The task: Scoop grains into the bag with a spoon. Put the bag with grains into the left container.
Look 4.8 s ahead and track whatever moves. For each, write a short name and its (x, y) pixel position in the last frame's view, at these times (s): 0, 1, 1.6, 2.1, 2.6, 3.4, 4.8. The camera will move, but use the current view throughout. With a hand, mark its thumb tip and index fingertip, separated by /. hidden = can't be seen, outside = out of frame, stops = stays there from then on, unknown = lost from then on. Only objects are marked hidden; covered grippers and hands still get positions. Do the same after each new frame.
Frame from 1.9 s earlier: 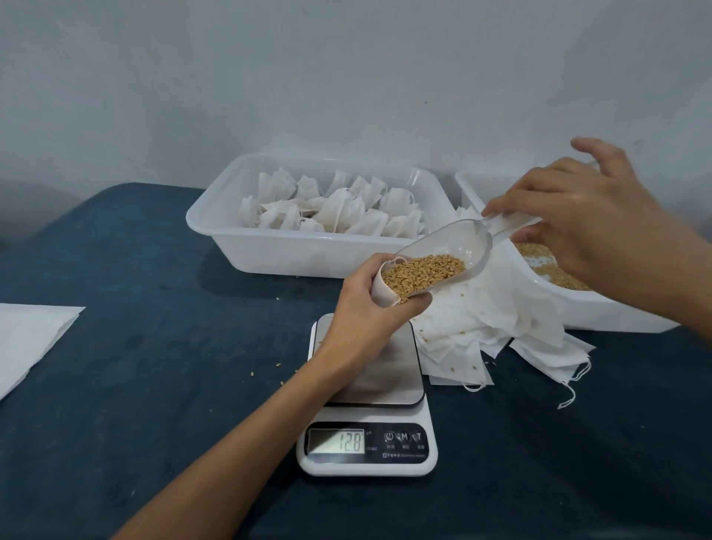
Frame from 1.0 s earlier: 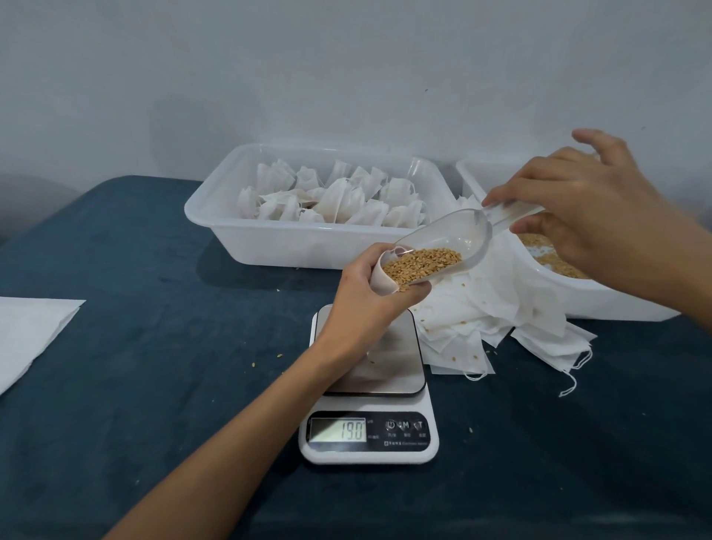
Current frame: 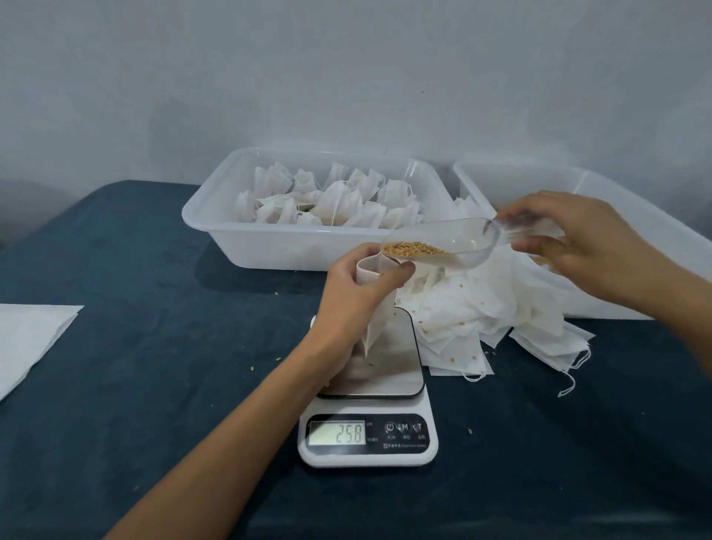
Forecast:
clear plastic scoop: (462, 242) (559, 253) (578, 262) stops
white drawstring bag: (377, 306) (383, 307) (354, 223) (331, 145) (337, 177) hidden hidden
left hand: (409, 266)/(406, 261) (410, 274)/(420, 289) (354, 175)/(378, 198) (327, 109)/(327, 135) (340, 171)/(323, 174) (387, 294)/(385, 295) (484, 303)/(481, 302)
right hand: (515, 243)/(496, 224) (584, 264)/(590, 259) (497, 198)/(492, 205) (518, 199)/(501, 206) (523, 198)/(503, 204) (509, 195)/(488, 204) (527, 192)/(500, 205)

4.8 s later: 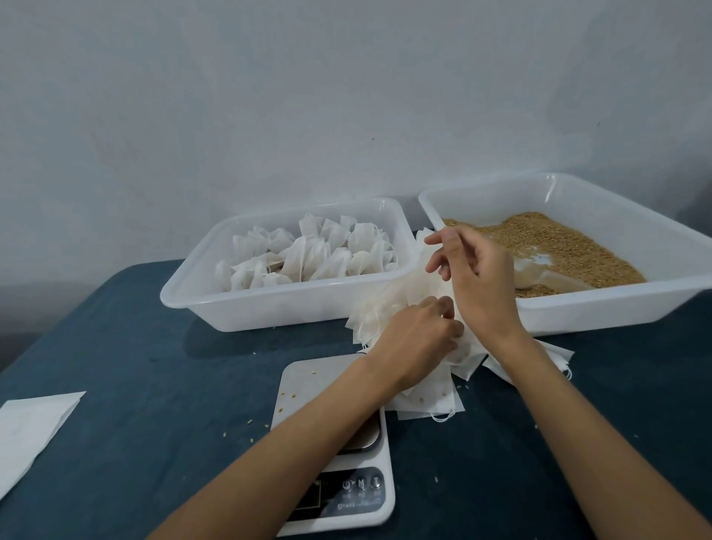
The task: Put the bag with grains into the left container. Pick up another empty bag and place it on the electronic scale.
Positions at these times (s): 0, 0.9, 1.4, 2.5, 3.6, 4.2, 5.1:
white drawstring bag: (436, 354) (444, 348) (440, 332) (329, 310) (337, 294) (347, 301) (347, 350)
left hand: (452, 334)/(451, 332) (432, 325)/(439, 334) (444, 315)/(447, 313) (327, 297)/(335, 313) (317, 300)/(333, 305) (317, 302)/(340, 316) (371, 352)/(365, 327)
right hand: (449, 226)/(429, 241) (476, 213)/(450, 231) (481, 213)/(453, 230) (329, 295)/(329, 300) (360, 274)/(366, 283) (342, 277)/(367, 305) (362, 199)/(376, 257)

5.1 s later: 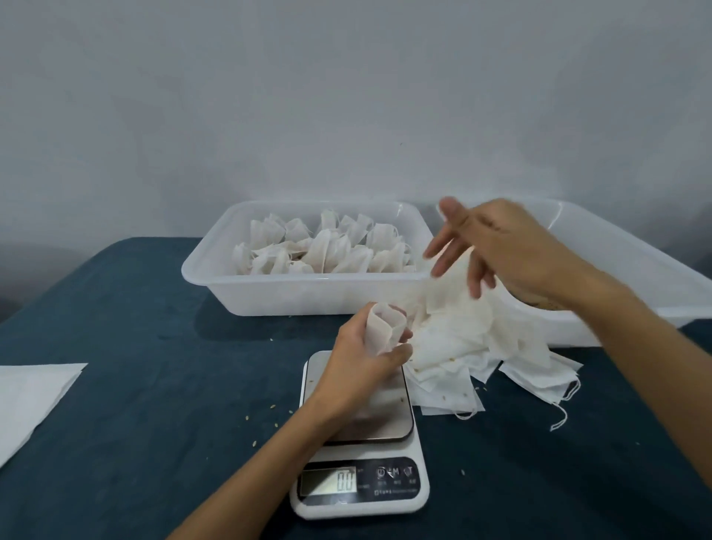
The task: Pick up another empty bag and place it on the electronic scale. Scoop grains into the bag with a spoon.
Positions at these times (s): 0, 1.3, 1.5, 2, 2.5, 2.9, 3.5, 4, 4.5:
clear plastic scoop: hidden (517, 261) (520, 267) (540, 271) (543, 249) (477, 277) (452, 277) stops
white drawstring bag: (383, 343) (379, 343) (378, 343) (377, 341) (369, 336) (372, 333) (361, 336) (373, 332) (376, 334)
left hand: (407, 347)/(403, 323) (409, 348)/(403, 319) (409, 348)/(402, 319) (410, 348)/(401, 318) (403, 342)/(393, 315) (404, 338)/(393, 318) (398, 331)/(387, 309) (409, 333)/(399, 321) (411, 333)/(404, 318)
right hand: (440, 198)/(430, 256) (555, 270)/(545, 260) (548, 275)/(548, 270) (578, 275)/(583, 274) (585, 263)/(579, 251) (530, 283)/(506, 263) (509, 273)/(478, 254) (502, 266)/(472, 248) (505, 267)/(472, 251)

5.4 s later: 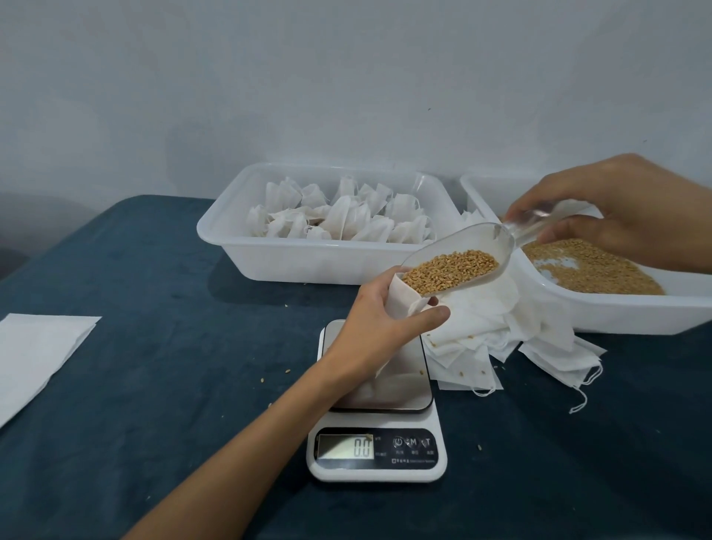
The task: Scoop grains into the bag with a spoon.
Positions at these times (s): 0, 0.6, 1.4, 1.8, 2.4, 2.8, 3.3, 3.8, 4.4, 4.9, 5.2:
left hand: (443, 311)/(432, 285) (444, 313)/(430, 279) (438, 313)/(419, 274) (437, 314)/(421, 274) stops

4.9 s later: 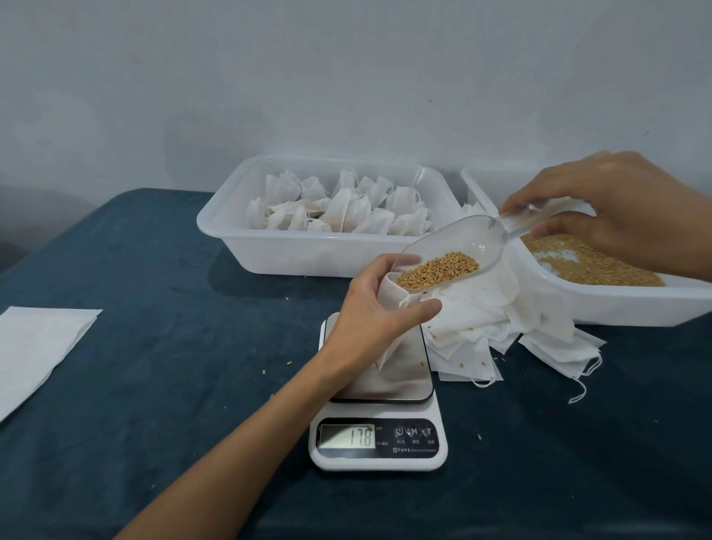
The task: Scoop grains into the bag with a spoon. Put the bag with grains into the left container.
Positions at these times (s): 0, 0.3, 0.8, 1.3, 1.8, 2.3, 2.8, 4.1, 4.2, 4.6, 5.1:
clear plastic scoop: (472, 246) (471, 244) (473, 249) (470, 244) (475, 253) (471, 242) (480, 245) (560, 265) stops
white drawstring bag: (394, 302) (394, 303) (394, 303) (393, 303) (393, 303) (392, 304) (395, 307) (435, 307) (422, 301) (337, 239) (302, 175)
left hand: (437, 301)/(423, 260) (436, 302)/(423, 261) (437, 302)/(423, 259) (437, 301)/(422, 260) (434, 304)/(418, 261) (434, 305)/(418, 259) (431, 307)/(416, 262) (437, 272)/(448, 294) (417, 265)/(429, 286) (339, 195)/(355, 219) (299, 155)/(293, 165)
right hand: (533, 233)/(503, 214) (539, 229)/(505, 209) (534, 240)/(506, 219) (533, 234)/(505, 213) (533, 251)/(509, 225) (537, 238)/(510, 217) (531, 253)/(514, 232) (588, 217)/(598, 204) (587, 193)/(587, 181) (487, 248)/(481, 235) (465, 267)/(455, 258)

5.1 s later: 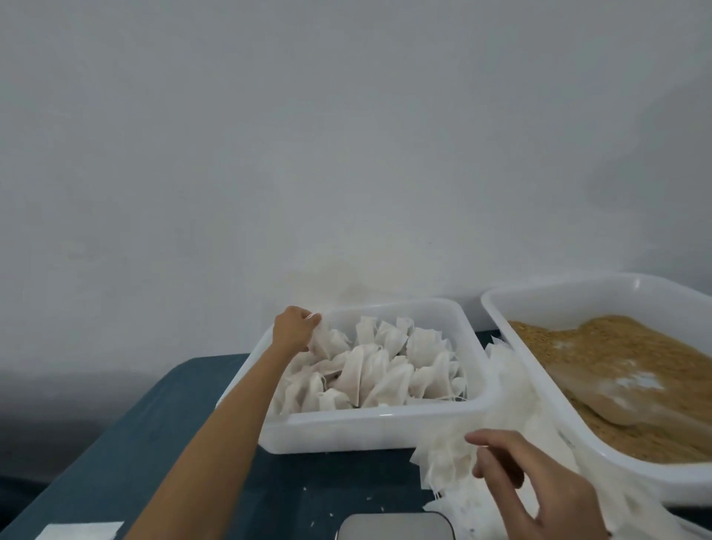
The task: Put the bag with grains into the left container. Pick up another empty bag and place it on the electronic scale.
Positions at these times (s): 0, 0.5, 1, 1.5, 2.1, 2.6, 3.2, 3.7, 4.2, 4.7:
white drawstring bag: hidden hidden hidden hidden (520, 505) (520, 505) (525, 502) (542, 534) (462, 475) (433, 479)
left hand: (315, 318)/(307, 332) (304, 339)/(308, 346) (311, 344)/(311, 351) (305, 340)/(306, 347) (492, 511)/(483, 507) (506, 507)/(488, 488) (511, 480)/(512, 486) (559, 508)/(566, 528) (430, 438)/(445, 441) (389, 441)/(406, 452)
right hand: (484, 461)/(467, 451) (488, 435)/(477, 440) (496, 447)/(479, 439) (498, 439)/(481, 434) (542, 415)/(523, 408) (542, 416)/(521, 410) (548, 413)/(526, 409) (579, 408)/(555, 400) (462, 489)/(450, 456) (468, 471)/(450, 463)

